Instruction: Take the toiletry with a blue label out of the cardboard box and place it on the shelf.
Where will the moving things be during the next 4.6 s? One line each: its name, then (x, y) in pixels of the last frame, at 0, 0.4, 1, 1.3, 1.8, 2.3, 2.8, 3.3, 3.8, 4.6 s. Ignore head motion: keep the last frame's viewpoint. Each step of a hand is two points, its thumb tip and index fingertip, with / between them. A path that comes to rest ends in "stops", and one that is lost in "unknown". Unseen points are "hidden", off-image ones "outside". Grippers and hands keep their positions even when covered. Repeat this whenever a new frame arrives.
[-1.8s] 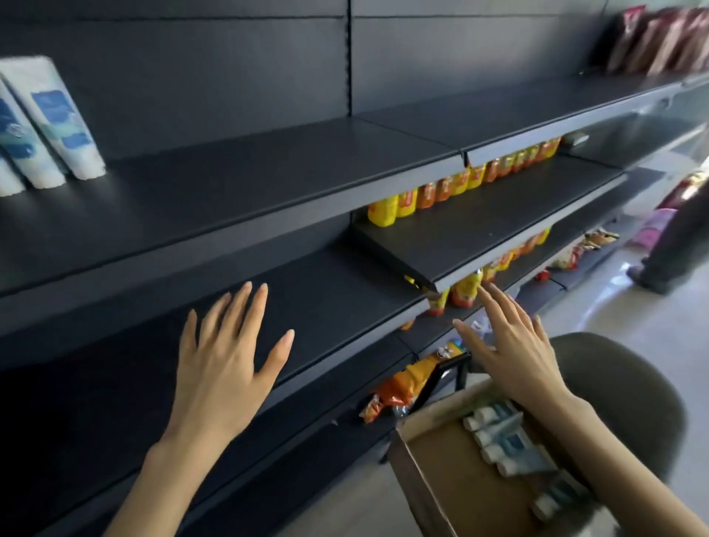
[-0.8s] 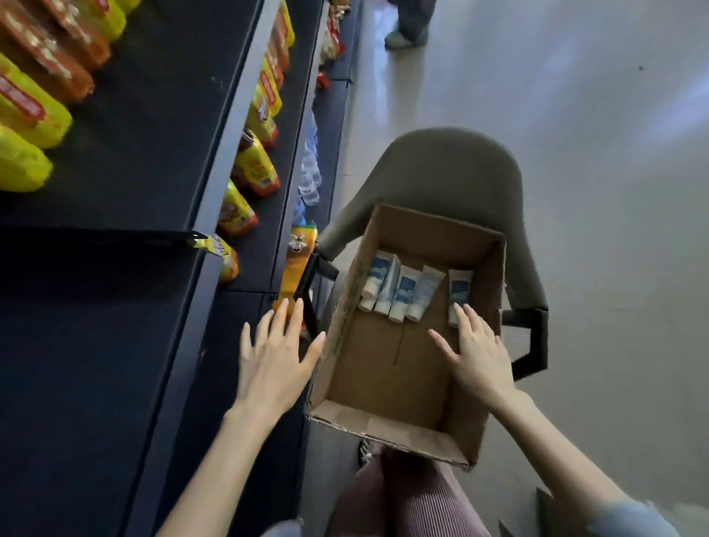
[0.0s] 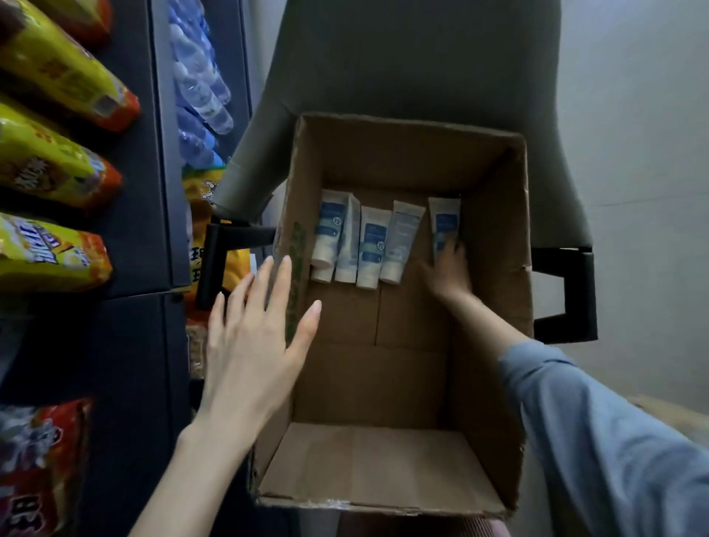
white tube with blue label: (444, 225) (431, 234) (341, 266) (328, 255) (283, 271) (264, 279) (188, 332) outside hidden hidden
white tube with blue label: (401, 241) (401, 241) (401, 241) (401, 241) (401, 241) (400, 244) (349, 264) outside hidden hidden
left hand: (315, 305)/(284, 251) (323, 289)/(291, 241) (347, 284)/(330, 250) (342, 277)/(326, 252) (297, 283)/(287, 264) (280, 291)/(268, 275) (195, 360)/(183, 332) unknown
right hand: (418, 259)/(452, 230) (405, 259)/(429, 252) (332, 333)/(351, 290) (327, 320)/(343, 276) (377, 264)/(398, 236) (383, 258)/(410, 228) (354, 308)/(344, 242) unknown

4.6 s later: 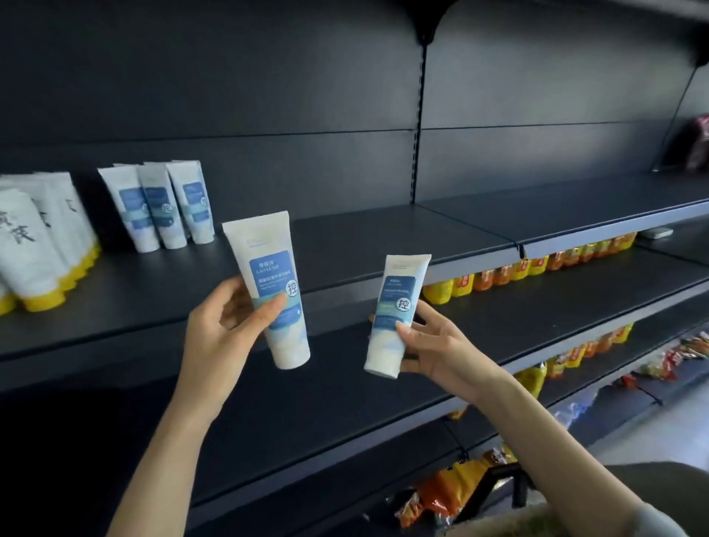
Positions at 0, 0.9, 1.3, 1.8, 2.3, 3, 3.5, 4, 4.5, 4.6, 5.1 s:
white tube with blue label: (273, 289) outside outside outside outside (28, 193) (88, 199) (151, 205) (156, 211) (153, 210) (125, 211)
white tube with blue label: (395, 314) (145, 216) (119, 217) (125, 214) hidden hidden hidden (127, 217) stops
left hand: (283, 300)/(277, 281) outside outside outside (17, 204)/(0, 185) (63, 221)/(41, 197) outside outside outside outside outside/(7, 250)
right hand: (394, 329)/(381, 300) (144, 241)/(152, 216) (122, 239)/(128, 214) (137, 236)/(143, 220) (128, 194)/(120, 187) (61, 246)/(49, 174) (90, 232)/(116, 187) (149, 225)/(177, 200) (154, 233)/(179, 215) (152, 233)/(178, 217) (195, 232)/(224, 213)

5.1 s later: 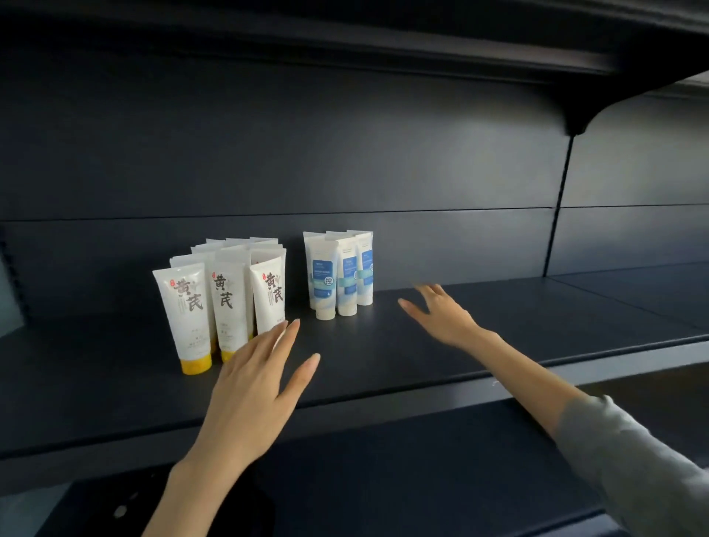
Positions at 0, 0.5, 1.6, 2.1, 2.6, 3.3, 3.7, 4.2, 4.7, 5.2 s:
left hand: (312, 360)/(297, 310) (405, 391)/(380, 334) outside outside outside outside outside outside outside outside
right hand: (400, 299)/(412, 282) (499, 362)/(506, 321) outside outside outside outside outside outside outside outside

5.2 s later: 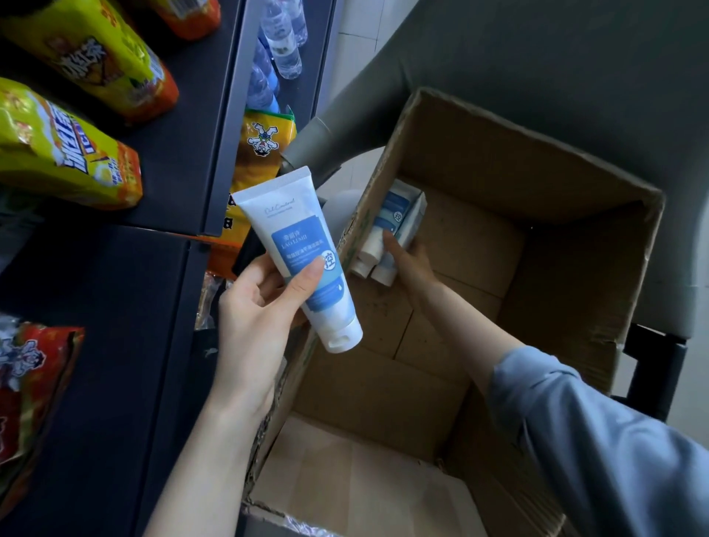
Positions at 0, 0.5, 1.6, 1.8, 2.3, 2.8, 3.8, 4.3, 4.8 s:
white tube with blue label: (304, 259) (271, 310) hidden hidden hidden hidden hidden hidden hidden
white tube with blue label: (401, 238) (406, 256) hidden hidden hidden hidden hidden hidden hidden
left hand: (320, 267)/(311, 242) (268, 304)/(284, 281) unknown
right hand: (383, 232)/(400, 233) (387, 254)/(390, 249) unknown

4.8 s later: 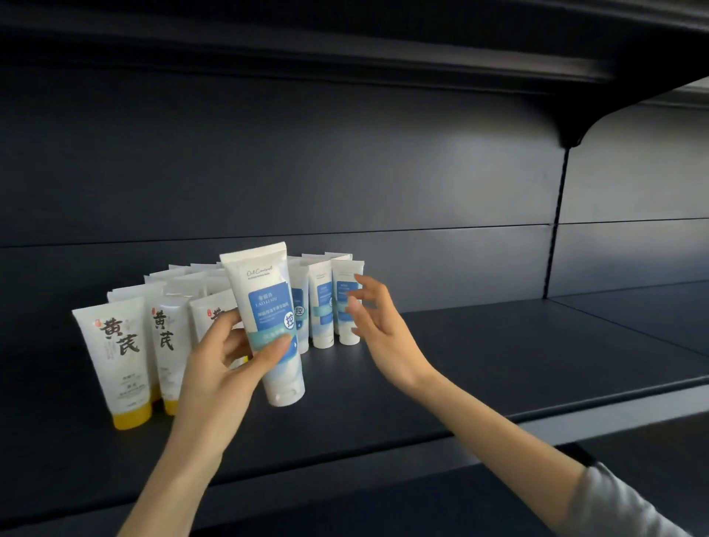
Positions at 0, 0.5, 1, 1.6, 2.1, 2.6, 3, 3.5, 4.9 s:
white tube with blue label: (269, 323) (305, 332) (264, 342) (291, 319) (289, 316) (287, 317) (287, 317) (287, 317) hidden
left hand: (288, 342)/(271, 310) (332, 360)/(306, 330) (285, 379)/(261, 337) (194, 446)/(177, 412) (171, 467)/(159, 399) (204, 490)/(187, 411) (333, 502)/(300, 426) outside outside
right hand: (350, 301)/(350, 276) (304, 387)/(319, 311) (255, 399)/(261, 334) (275, 345)/(298, 317) (271, 342)/(300, 320) (335, 361)/(355, 325) (488, 471)/(502, 396) outside outside

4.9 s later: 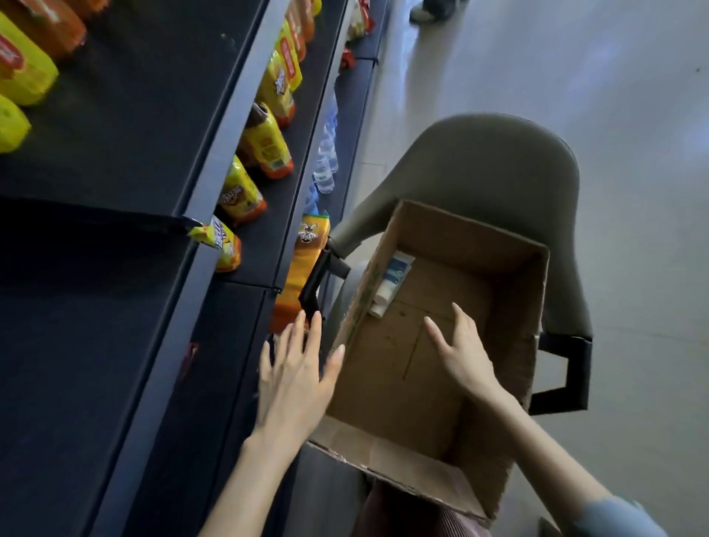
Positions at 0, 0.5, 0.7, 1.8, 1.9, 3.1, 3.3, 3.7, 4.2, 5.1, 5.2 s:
white tube with blue label: (393, 278) (393, 278) (395, 275) (371, 306) (364, 306) (311, 298) (310, 300) (298, 330) (165, 437) hidden hidden
white tube with blue label: (378, 309) (378, 309) (378, 309) (378, 309) (378, 309) (394, 292) (402, 297) (411, 309) (302, 392) hidden hidden
left hand: (339, 346)/(312, 303) (343, 333)/(321, 297) (343, 329)/(324, 291) (388, 304)/(379, 294) (379, 305)/(375, 295) (324, 298)/(323, 290) (328, 302)/(321, 294) (312, 346)/(311, 332) (148, 535)/(152, 481) unknown
right hand: (425, 320)/(454, 300) (387, 283)/(412, 283) (380, 287)/(391, 286) (372, 340)/(378, 320) (368, 338)/(373, 318) (384, 300)/(399, 300) (397, 303)/(413, 293) (414, 326)/(414, 285) (329, 443)/(290, 296) unknown

